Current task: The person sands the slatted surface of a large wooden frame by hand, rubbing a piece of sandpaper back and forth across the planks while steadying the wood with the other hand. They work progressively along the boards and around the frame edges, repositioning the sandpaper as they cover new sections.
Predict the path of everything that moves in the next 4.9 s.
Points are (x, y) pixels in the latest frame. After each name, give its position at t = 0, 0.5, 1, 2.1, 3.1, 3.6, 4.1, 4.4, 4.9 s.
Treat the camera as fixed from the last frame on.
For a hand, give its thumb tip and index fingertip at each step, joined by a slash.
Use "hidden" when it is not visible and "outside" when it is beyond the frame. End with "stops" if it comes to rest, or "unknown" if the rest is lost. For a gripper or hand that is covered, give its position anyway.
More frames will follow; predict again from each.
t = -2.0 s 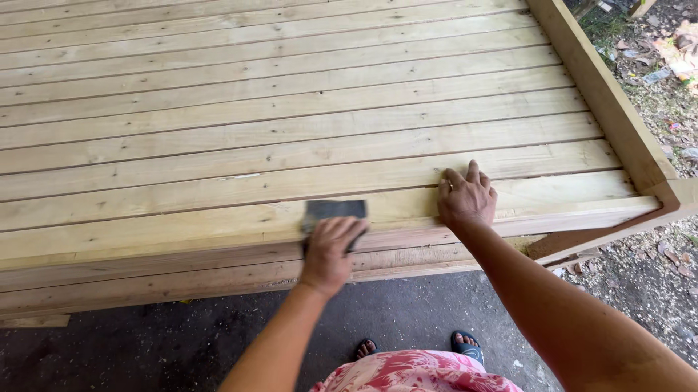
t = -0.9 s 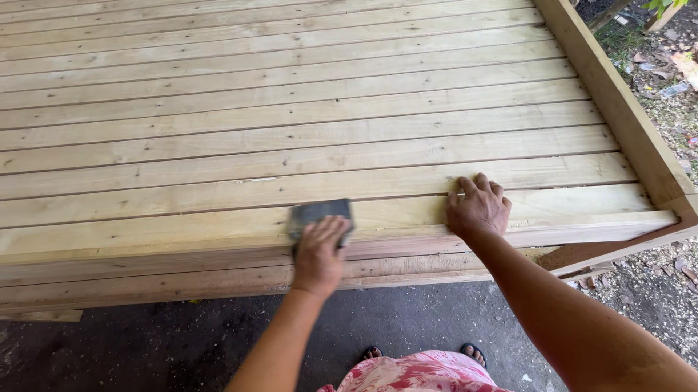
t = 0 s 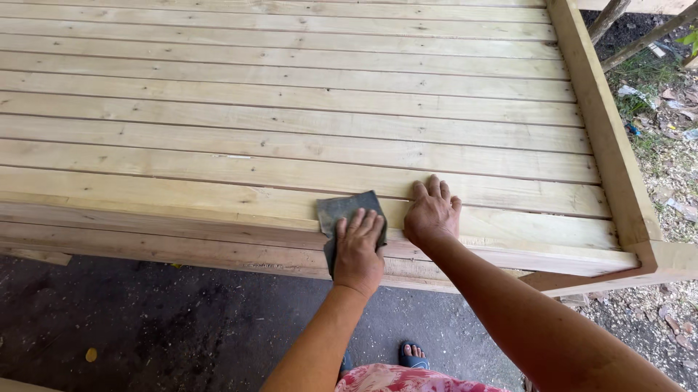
dark gray sandpaper sheet: (351, 223) (352, 225) (342, 225) (350, 222) (388, 229) (381, 227) (385, 226) (458, 231) (451, 229)
left hand: (372, 240)/(375, 217) (371, 248)/(377, 218) (362, 241)/(365, 221) (375, 241)/(376, 227) (408, 264)/(419, 232) (392, 253)/(413, 226) (396, 255)/(415, 234) (464, 263)/(488, 245) (464, 259)/(483, 240)
right hand: (418, 201)/(418, 184) (416, 203)/(415, 186) (414, 204)/(415, 193) (417, 202)/(416, 187) (546, 197)/(542, 190) (537, 206)/(533, 201) (539, 204)/(535, 199) stops

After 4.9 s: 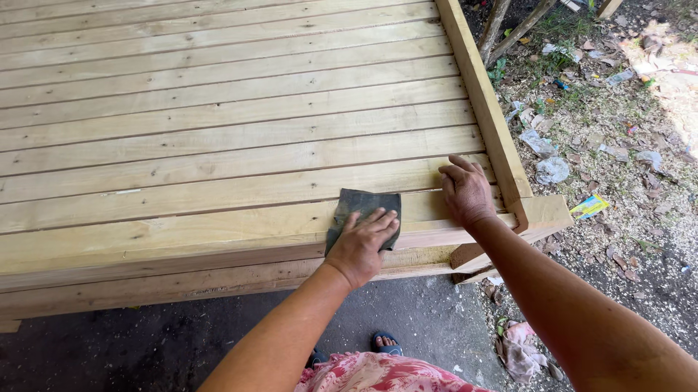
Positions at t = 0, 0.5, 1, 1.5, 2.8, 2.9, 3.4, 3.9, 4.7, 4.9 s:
dark gray sandpaper sheet: (364, 220) (365, 220) (349, 224) (320, 228) (364, 228) (394, 224) (380, 227) (370, 232) (379, 228) (279, 235)
left hand: (381, 247)/(396, 225) (379, 245)/(396, 226) (367, 249)/(381, 225) (342, 250)/(354, 226) (374, 259)/(393, 231) (401, 252)/(424, 226) (391, 257)/(408, 233) (376, 270)/(394, 249) (385, 246)/(409, 234) (296, 255)/(308, 230)
right hand: (446, 175)/(442, 170) (444, 176)/(440, 170) (442, 178)/(438, 172) (440, 179)/(437, 173) (470, 164)/(461, 164) (470, 165)/(462, 166) (472, 162)/(462, 162) (481, 154)/(466, 155) (476, 166)/(470, 168) (419, 168)/(413, 170)

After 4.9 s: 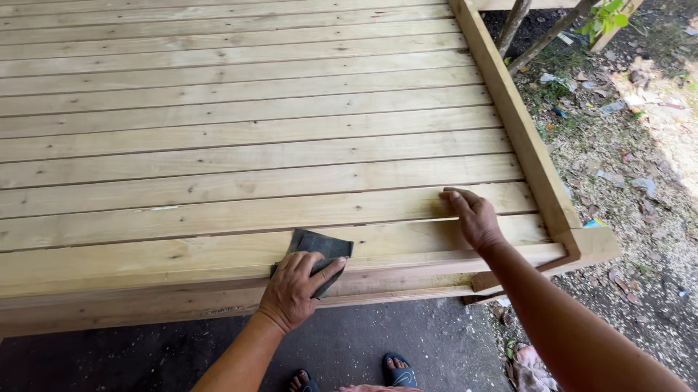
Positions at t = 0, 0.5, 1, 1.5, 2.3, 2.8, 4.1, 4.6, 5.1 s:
dark gray sandpaper sheet: (316, 258) (254, 260) (236, 259) (227, 260) (108, 266) (154, 260) (83, 274) (95, 270) (112, 265)
left hand: (332, 279)/(348, 254) (260, 276)/(270, 259) (248, 273)/(253, 263) (242, 267)/(242, 265) (124, 264)/(120, 263) (165, 265)/(162, 264) (91, 297)/(105, 274) (95, 297)/(117, 273) (120, 284)/(138, 269)
right hand: (454, 193)/(444, 195) (340, 209)/(340, 212) (312, 216)/(318, 219) (318, 213)/(326, 214) (317, 215)/(325, 217) (319, 214)/(325, 215) (260, 216)/(275, 220) (257, 215)/(273, 212) (281, 214)/(288, 214)

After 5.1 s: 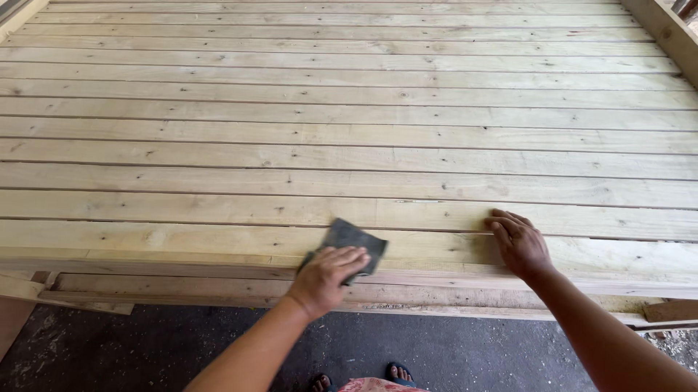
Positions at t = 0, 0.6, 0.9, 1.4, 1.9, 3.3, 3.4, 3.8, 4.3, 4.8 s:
dark gray sandpaper sheet: (347, 250) (367, 253) (441, 254) (396, 252) (287, 247) (348, 248) (303, 247) (364, 248) (367, 248) (346, 249)
left hand: (354, 269)/(371, 257) (374, 271)/(391, 258) (454, 274)/(473, 260) (403, 272)/(422, 256) (306, 263)/(312, 247) (350, 278)/(369, 264) (306, 272)/(326, 259) (368, 276)/(387, 261) (374, 276)/(391, 260) (349, 274)/(368, 261)
right hand: (492, 220)/(485, 220) (495, 219)/(488, 223) (492, 221)/(489, 222) (495, 218)/(491, 223) (489, 215)/(489, 219) (426, 216)/(430, 218) (425, 217)/(428, 219) (419, 216)/(422, 219) stops

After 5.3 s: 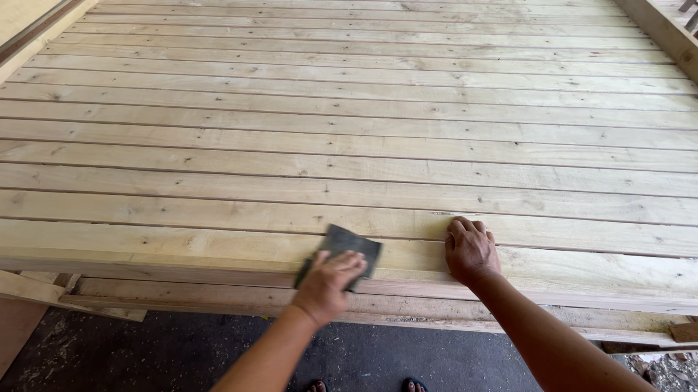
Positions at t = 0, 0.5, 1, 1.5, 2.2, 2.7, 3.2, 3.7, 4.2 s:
dark gray sandpaper sheet: (342, 257) (271, 253) (263, 253) (287, 253) (329, 264) (324, 259) (332, 262) (321, 262) (304, 259)
left hand: (346, 277)/(365, 265) (289, 267)/(297, 252) (281, 270)/(286, 253) (299, 279)/(309, 260) (322, 303)/(348, 283) (335, 280)/(347, 264) (336, 286)/(352, 266) (326, 290)/(343, 270) (310, 289)/(323, 268)
right hand: (449, 233)/(451, 232) (451, 232)/(451, 231) (452, 233)/(451, 232) (453, 231)/(451, 230) (450, 230)/(451, 234) (450, 231)/(450, 233) (456, 233)/(455, 234) (363, 233)/(373, 230) (369, 230)/(378, 228)

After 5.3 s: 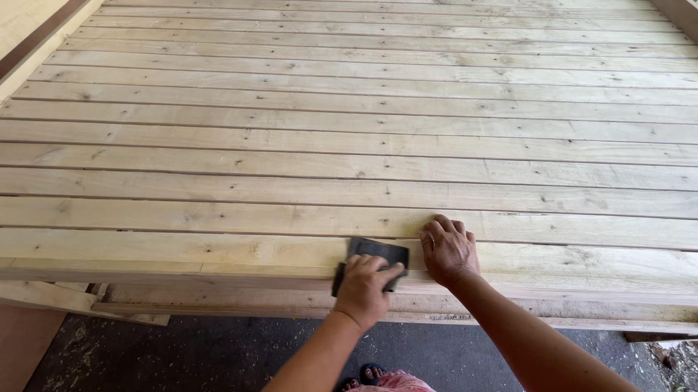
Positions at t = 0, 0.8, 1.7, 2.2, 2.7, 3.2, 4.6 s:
dark gray sandpaper sheet: (372, 265) (277, 255) (302, 259) (272, 261) (259, 263) (257, 263) (319, 258)
left hand: (386, 284)/(397, 268) (295, 270)/(300, 259) (314, 283)/(326, 269) (279, 289)/(296, 272) (263, 291)/(280, 273) (264, 287)/(281, 272) (321, 281)/(342, 270)
right hand: (422, 232)/(427, 232) (429, 231)/(432, 229) (372, 230)/(378, 233) (382, 230)/(390, 231) (385, 229)/(394, 229) (377, 229)/(383, 233) (380, 220)/(378, 226)

